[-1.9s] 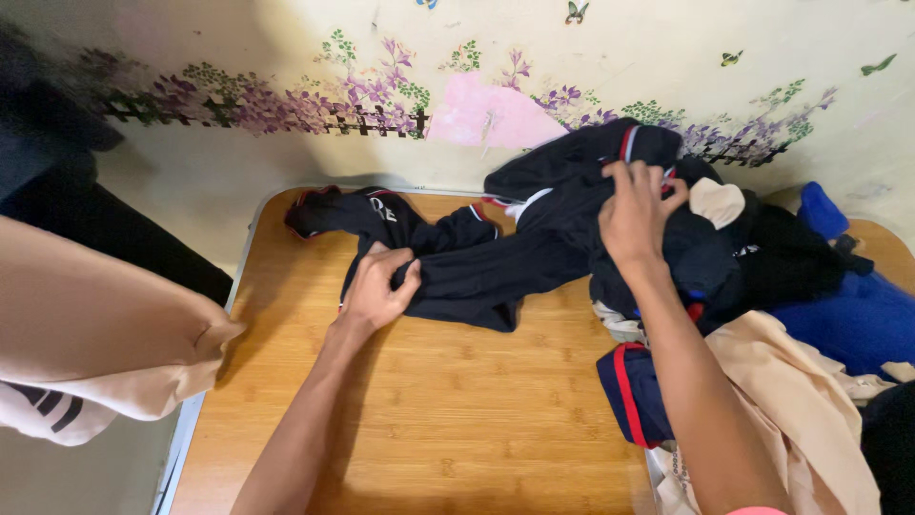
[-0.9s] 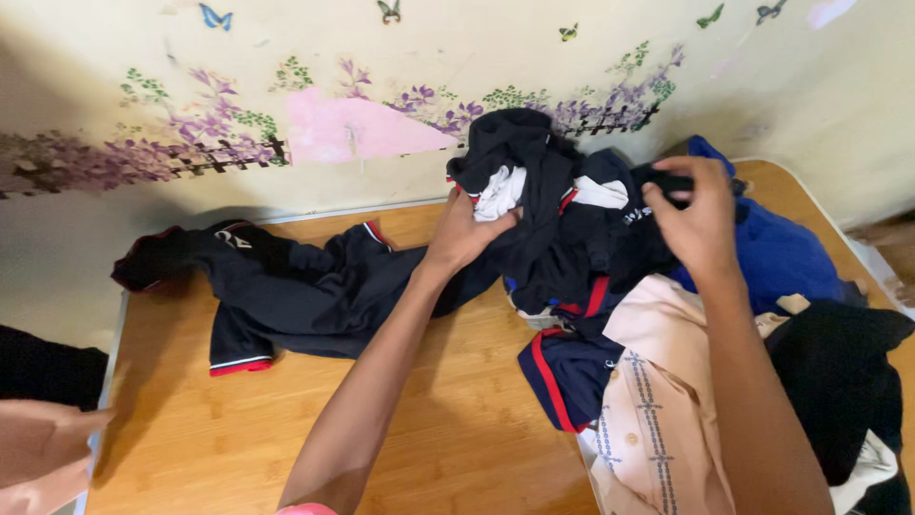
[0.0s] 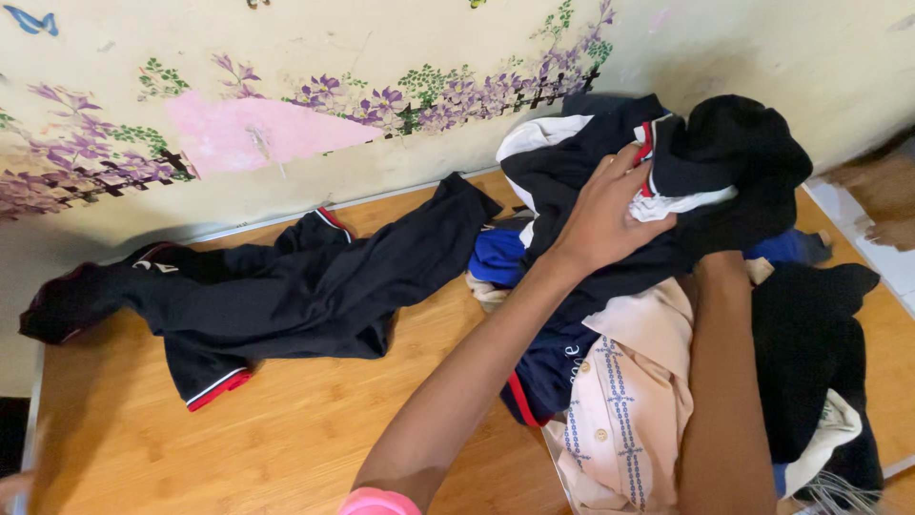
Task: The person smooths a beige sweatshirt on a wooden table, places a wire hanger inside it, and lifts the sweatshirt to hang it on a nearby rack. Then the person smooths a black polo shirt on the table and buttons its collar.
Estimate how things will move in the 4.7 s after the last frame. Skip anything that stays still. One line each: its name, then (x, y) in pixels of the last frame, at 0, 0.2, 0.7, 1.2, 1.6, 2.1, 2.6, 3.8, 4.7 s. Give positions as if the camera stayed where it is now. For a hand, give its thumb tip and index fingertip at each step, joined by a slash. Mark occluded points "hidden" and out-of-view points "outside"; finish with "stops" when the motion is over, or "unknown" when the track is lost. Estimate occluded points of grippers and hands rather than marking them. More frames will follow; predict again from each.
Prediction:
black polo shirt with AR logo: (279, 293) (279, 293) (279, 293) (279, 293) (279, 293) (287, 286) (314, 281) (328, 292) (384, 288)
black and white garment with red trim: (672, 186) (658, 179) (596, 190) (608, 171) (623, 166) (604, 149) stops
left hand: (673, 219)/(662, 163) (660, 222)/(659, 167) (563, 253)/(535, 200) (590, 224)/(565, 187) (583, 221)/(569, 183) (495, 232)/(497, 199) (333, 277)/(331, 260) (204, 258)/(192, 238) (240, 302)/(211, 251)
right hand: (759, 168)/(708, 148) (830, 179)/(785, 135) (672, 188)/(676, 167) (684, 182)/(706, 159) (652, 192)/(658, 154) (626, 197)/(671, 149) (357, 284)/(352, 244) (340, 290)/(319, 272) (278, 281)/(271, 228)

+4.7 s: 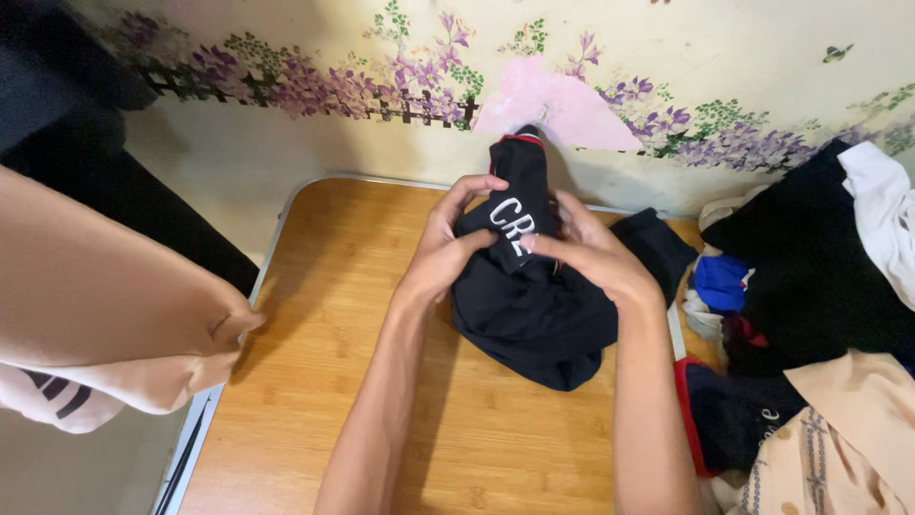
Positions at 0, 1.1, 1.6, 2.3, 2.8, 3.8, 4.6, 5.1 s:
black polo shirt with AR logo: (529, 286) (539, 275) (529, 254) (542, 213) (522, 108) (697, 264) (496, 331) (497, 327)
left hand: (493, 245)/(503, 193) (519, 195)/(499, 194) (478, 168)/(466, 153) (424, 170)/(424, 135) (341, 44)/outside unknown
right hand: (531, 241)/(531, 193) (585, 196)/(555, 154) (536, 249)/(534, 217) (619, 162)/(616, 152) (711, 63)/(757, 2) outside (586, 231)/(582, 206) (591, 229)/(596, 204)

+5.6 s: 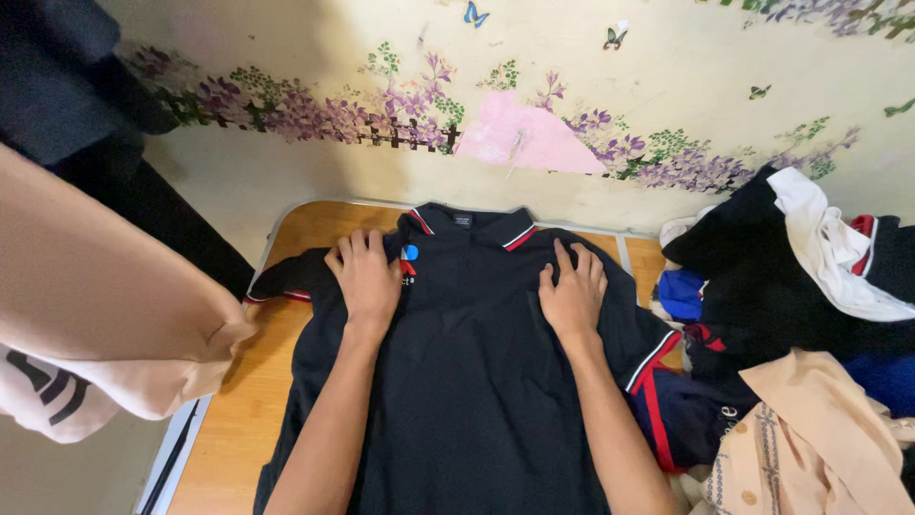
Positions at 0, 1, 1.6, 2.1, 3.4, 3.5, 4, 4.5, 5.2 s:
black polo shirt with AR logo: (469, 365) (465, 403) (465, 375) (470, 369) (470, 390) (472, 391) (452, 389) (435, 380) (432, 372)
left hand: (399, 258)/(379, 238) (405, 291)/(369, 278) (399, 224)/(387, 209) (448, 265)/(432, 233) (428, 286)/(418, 251) (429, 285)/(420, 251) (427, 287)/(416, 251) (369, 287)/(377, 270) (248, 258)/(242, 250)
right hand: (547, 268)/(558, 242) (551, 305)/(563, 276) (560, 242)/(559, 231) (544, 253)/(548, 238) (528, 296)/(544, 265) (528, 294)/(547, 263) (439, 263)/(426, 243) (411, 266)/(405, 238) (403, 274)/(393, 248)

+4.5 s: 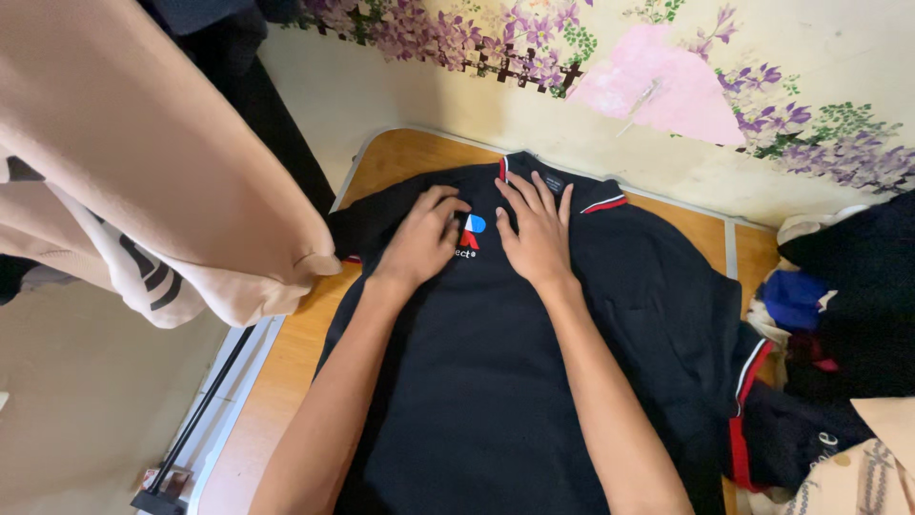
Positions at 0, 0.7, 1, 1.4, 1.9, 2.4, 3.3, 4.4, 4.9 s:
black polo shirt with AR logo: (500, 336) (503, 327) (508, 326) (508, 321) (499, 301) (491, 306) (512, 341) (539, 355) (535, 330)
left hand: (452, 227)/(463, 210) (342, 171)/(337, 161) (393, 188)/(368, 150) (333, 170)/(317, 139) (337, 168)/(298, 142) (318, 182)/(317, 173) (420, 204)/(398, 171) (562, 239)/(572, 197) (673, 273)/(684, 241)
right hand: (500, 213)/(499, 183) (493, 219)/(489, 189) (493, 212)/(488, 189) (497, 213)/(495, 184) (377, 173)/(371, 139) (387, 166)/(385, 153) (583, 239)/(587, 224) (685, 298)/(697, 264) (725, 308)/(761, 289)

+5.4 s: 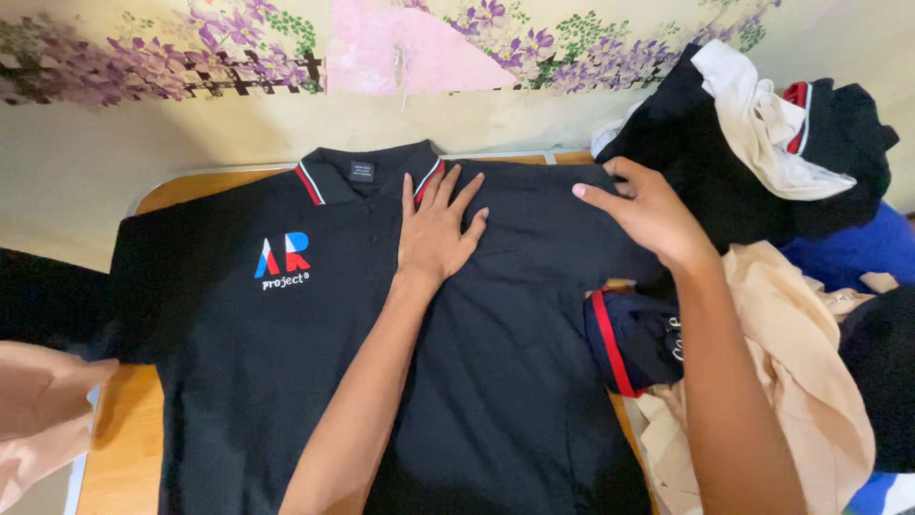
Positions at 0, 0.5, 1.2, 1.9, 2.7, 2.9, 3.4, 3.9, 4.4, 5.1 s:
black polo shirt with AR logo: (386, 329) (387, 330) (387, 339) (386, 350) (390, 358) (381, 356) (373, 335) (371, 327) stops
left hand: (485, 213)/(479, 174) (506, 228)/(480, 178) (458, 209)/(448, 198) (320, 245)/(302, 211) (297, 271)/(256, 235) (284, 246)/(261, 215) (275, 213)/(267, 189) (264, 219)/(255, 185) (289, 215)/(273, 187) (290, 219)/(285, 175)
right hand: (580, 192)/(591, 192) (639, 181)/(678, 169) (485, 202)/(509, 187) (490, 210)/(509, 184) (489, 223)/(510, 192) (449, 220)/(458, 184) (309, 182)/(300, 167) (307, 174)/(292, 159) (311, 166)/(292, 150) (382, 201)/(382, 182)

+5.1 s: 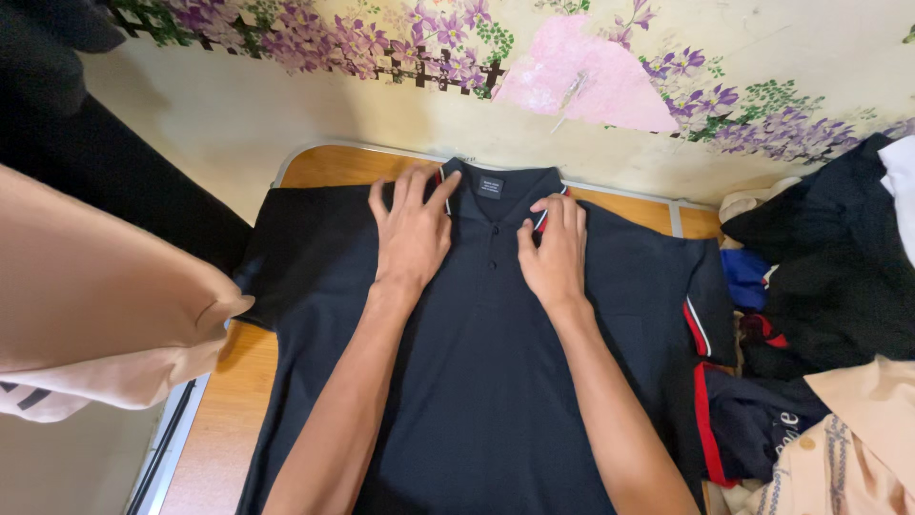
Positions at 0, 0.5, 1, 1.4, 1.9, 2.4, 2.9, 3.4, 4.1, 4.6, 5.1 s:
left hand: (443, 217)/(452, 176) (482, 237)/(482, 217) (485, 231)/(491, 219) (484, 228)/(489, 218) (480, 229)/(481, 222) (468, 255)/(483, 223) (467, 258)/(484, 226) (468, 257)/(485, 227) (467, 254)/(477, 221) (430, 232)/(415, 193) (398, 227)/(393, 193)
right hand: (527, 225)/(536, 207) (516, 231)/(531, 211) (498, 231)/(509, 228) (507, 235)/(515, 227) (501, 247)/(495, 240) (493, 259)/(510, 260) (500, 262)/(510, 255) (497, 262)/(506, 257) (505, 261)/(525, 256) (576, 244)/(596, 213) (594, 249)/(613, 219)

